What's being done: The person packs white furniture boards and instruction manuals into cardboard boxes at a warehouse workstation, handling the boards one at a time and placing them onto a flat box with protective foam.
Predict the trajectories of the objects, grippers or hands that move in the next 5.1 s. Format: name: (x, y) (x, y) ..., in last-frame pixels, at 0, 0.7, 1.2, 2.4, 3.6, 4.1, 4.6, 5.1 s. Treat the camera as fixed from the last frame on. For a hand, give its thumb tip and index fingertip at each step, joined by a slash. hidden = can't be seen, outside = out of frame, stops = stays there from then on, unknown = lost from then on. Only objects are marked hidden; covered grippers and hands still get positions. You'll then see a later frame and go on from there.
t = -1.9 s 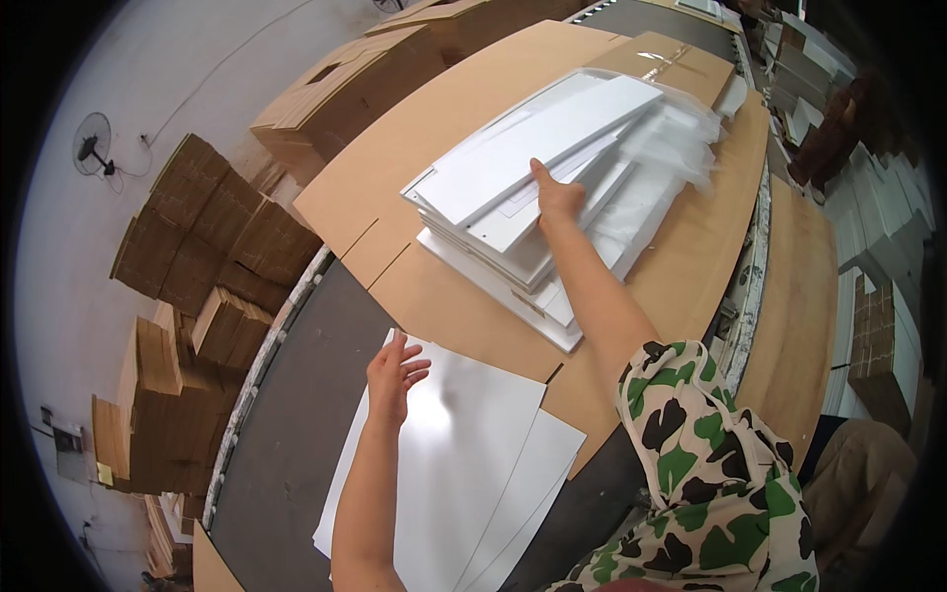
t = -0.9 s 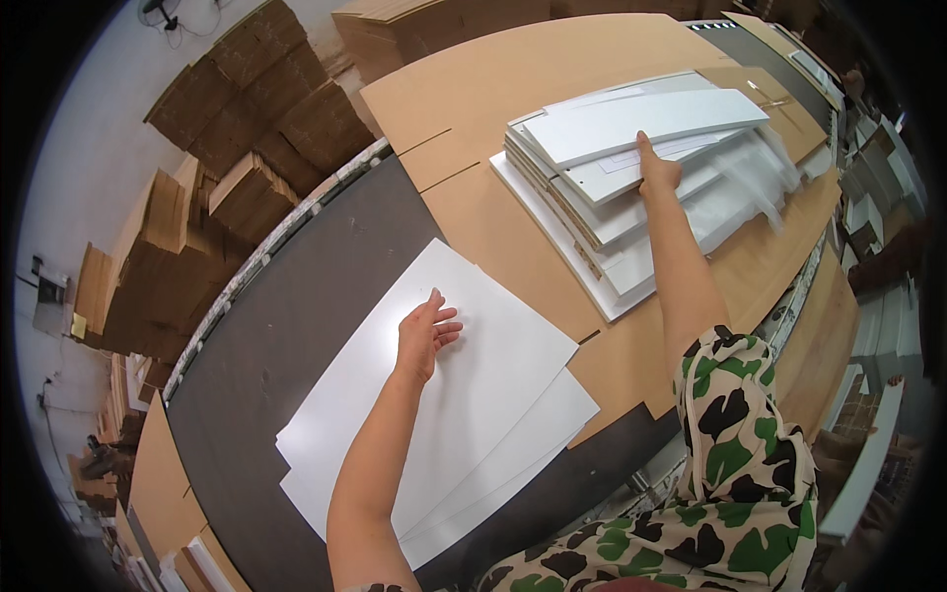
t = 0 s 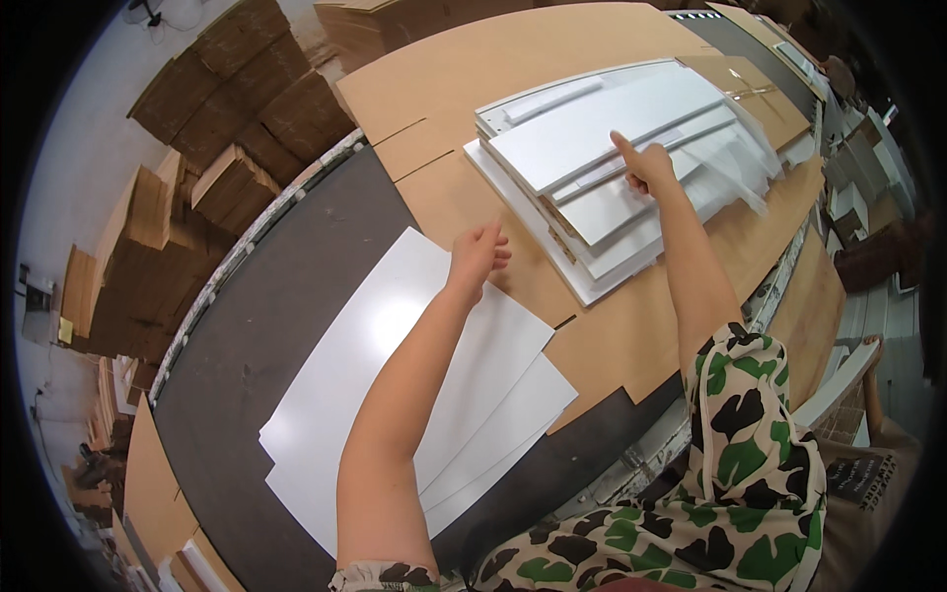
long white foam slab: (610, 126) (651, 102) stops
thin glossy white panels: (414, 392) (414, 392) (414, 392) (410, 401) (399, 395) (400, 404) (409, 406) (411, 439)
wide white board with holes: (599, 136) (573, 116) (585, 117) hidden hidden (596, 63) stops
left hand: (504, 221)/(497, 228) (459, 110)/(461, 117) (466, 112)/(469, 118) (362, 479)/(338, 474) (344, 485)/(330, 484) (341, 489)/(324, 491) (344, 501)/(324, 502) (381, 475)/(348, 470)
right hand: (611, 136)/(634, 173) (613, 206)/(637, 204) (610, 200)/(631, 189) (567, 409)/(569, 391) (529, 309)/(545, 277) (518, 363)/(534, 334) (531, 366)/(542, 348) (555, 412)/(556, 389)

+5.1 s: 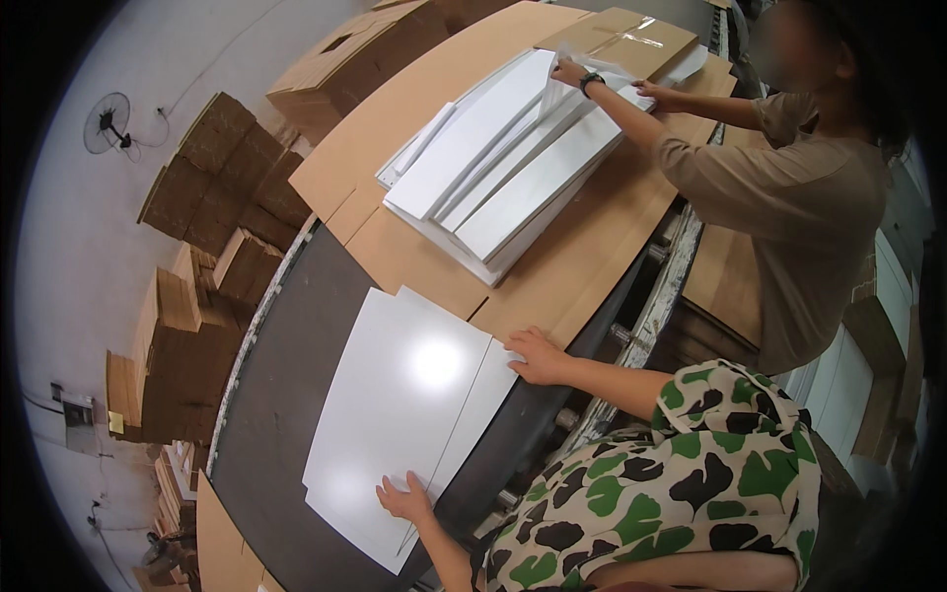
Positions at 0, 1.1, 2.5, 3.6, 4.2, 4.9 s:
long white foam slab: (471, 130) (471, 130) (530, 174) (537, 194) (548, 198) (534, 199)
small white foam strip: (425, 136) (425, 136) (425, 136) (425, 136) (425, 136) (543, 64)
thin glossy white panels: (411, 414) (408, 417) (378, 397) stops
left hand: (409, 475)/(382, 479) (401, 480)/(383, 483) (442, 261)/(443, 271) (450, 270)/(455, 281) (441, 263)/(438, 278) (424, 240)/(401, 245)
right hand: (512, 365)/(507, 348) (479, 194)/(463, 185) (530, 218)/(512, 180) (596, 120)/(616, 106) (514, 112)/(501, 101) (564, 82)/(567, 81)

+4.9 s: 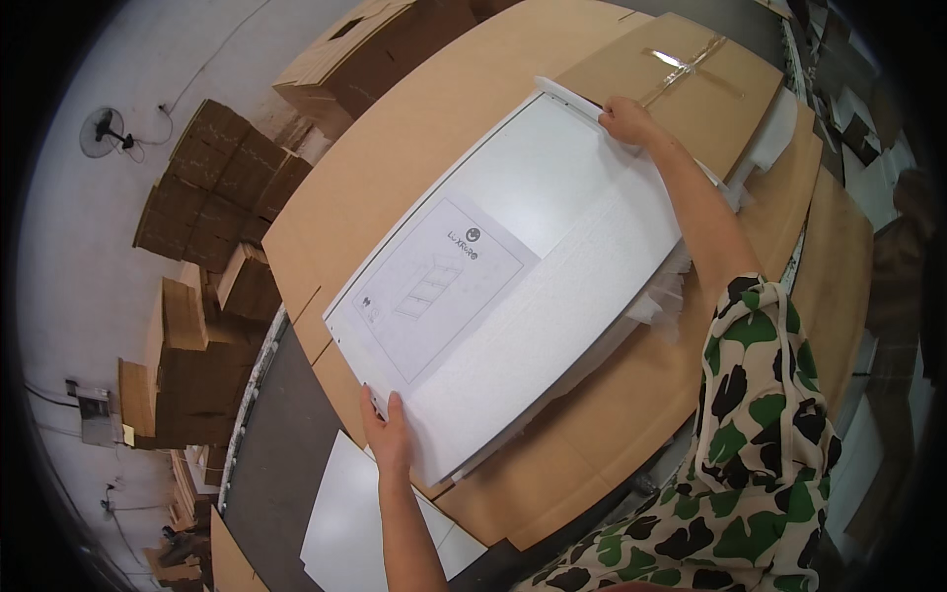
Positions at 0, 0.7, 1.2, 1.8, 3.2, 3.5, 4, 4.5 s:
small white foam strip: (574, 101) (571, 112) (568, 127) (587, 129) hidden hidden hidden hidden
thin glossy white panels: (363, 525) (363, 525) (363, 525) (363, 525) (370, 561) (371, 562) (370, 573) (365, 580)
left hand: (392, 395)/(369, 385) (379, 405)/(372, 394) (375, 414)/(369, 402) (378, 434)/(362, 428) outside outside outside outside
right hand: (603, 113)/(608, 109) (611, 127)/(609, 126) (619, 154)/(614, 153) (557, 142)/(569, 128) (441, 498)/(444, 477) (421, 498)/(437, 487) (416, 513)/(431, 505) (403, 503)/(416, 502)

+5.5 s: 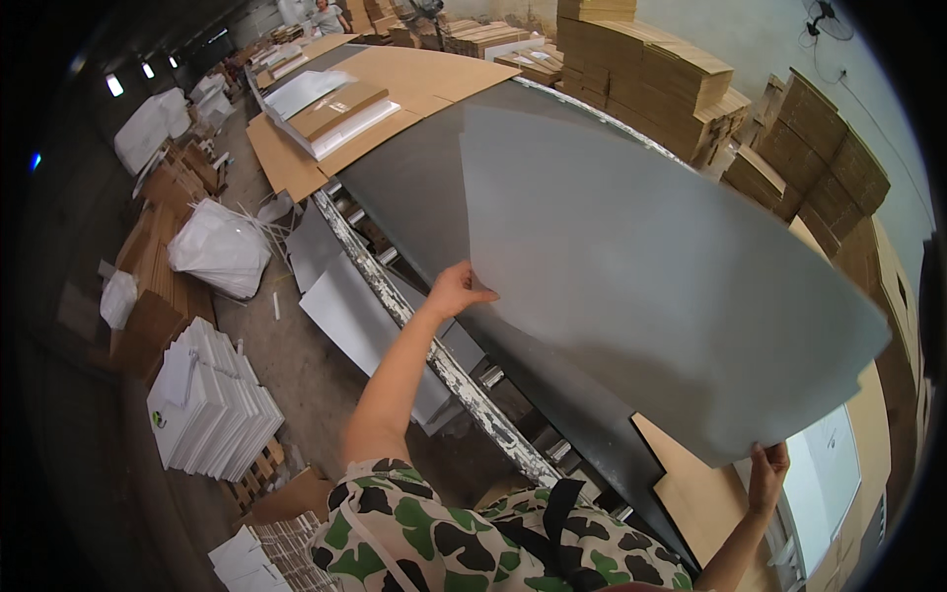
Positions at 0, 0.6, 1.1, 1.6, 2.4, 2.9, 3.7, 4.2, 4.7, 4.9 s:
thin glossy white panels: (658, 274) (613, 371) (662, 351) (777, 467) (807, 472) (822, 487) (814, 484) (808, 477) (811, 490) (811, 490)
left hand: (492, 299)/(490, 275) (503, 323)/(497, 290) (484, 315)/(485, 292) (675, 395)/(671, 386) (782, 452)/(773, 447) (781, 489)/(789, 459) (762, 490)/(775, 471) (761, 485)/(776, 465) (631, 544)/(629, 538) (557, 545)/(550, 544)
right hand: (756, 448)/(763, 429) (710, 477)/(717, 466) (721, 476)/(728, 463) (807, 534)/(800, 535) (834, 534)/(830, 537) unknown

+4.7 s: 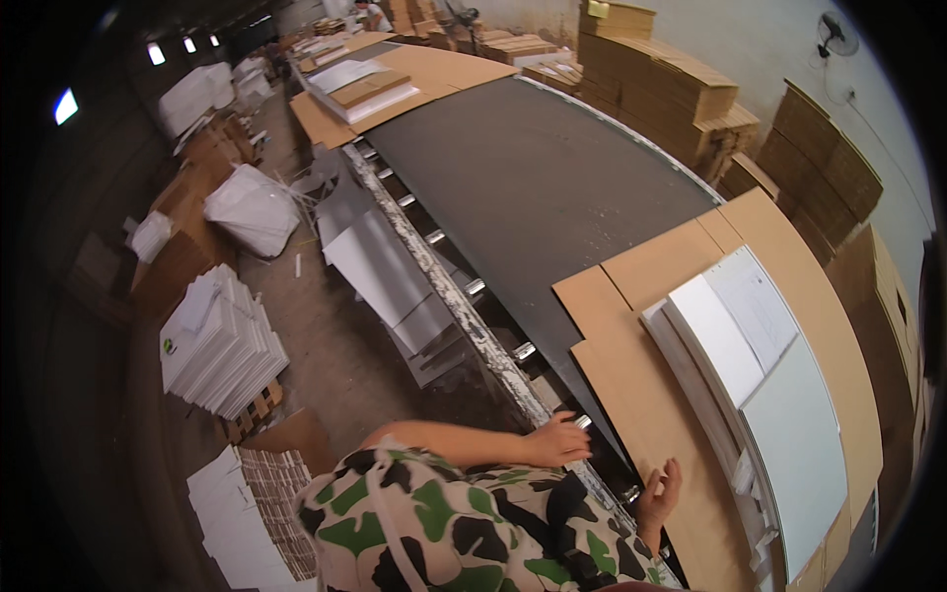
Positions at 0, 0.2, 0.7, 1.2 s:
left hand: (583, 456)/(582, 451) (504, 447)/(498, 448) (442, 438)/(449, 432) (344, 425)/(344, 421)
right hand: (658, 473)/(671, 461) (605, 451)/(614, 437) (514, 468)/(527, 461) (485, 485)/(493, 485)

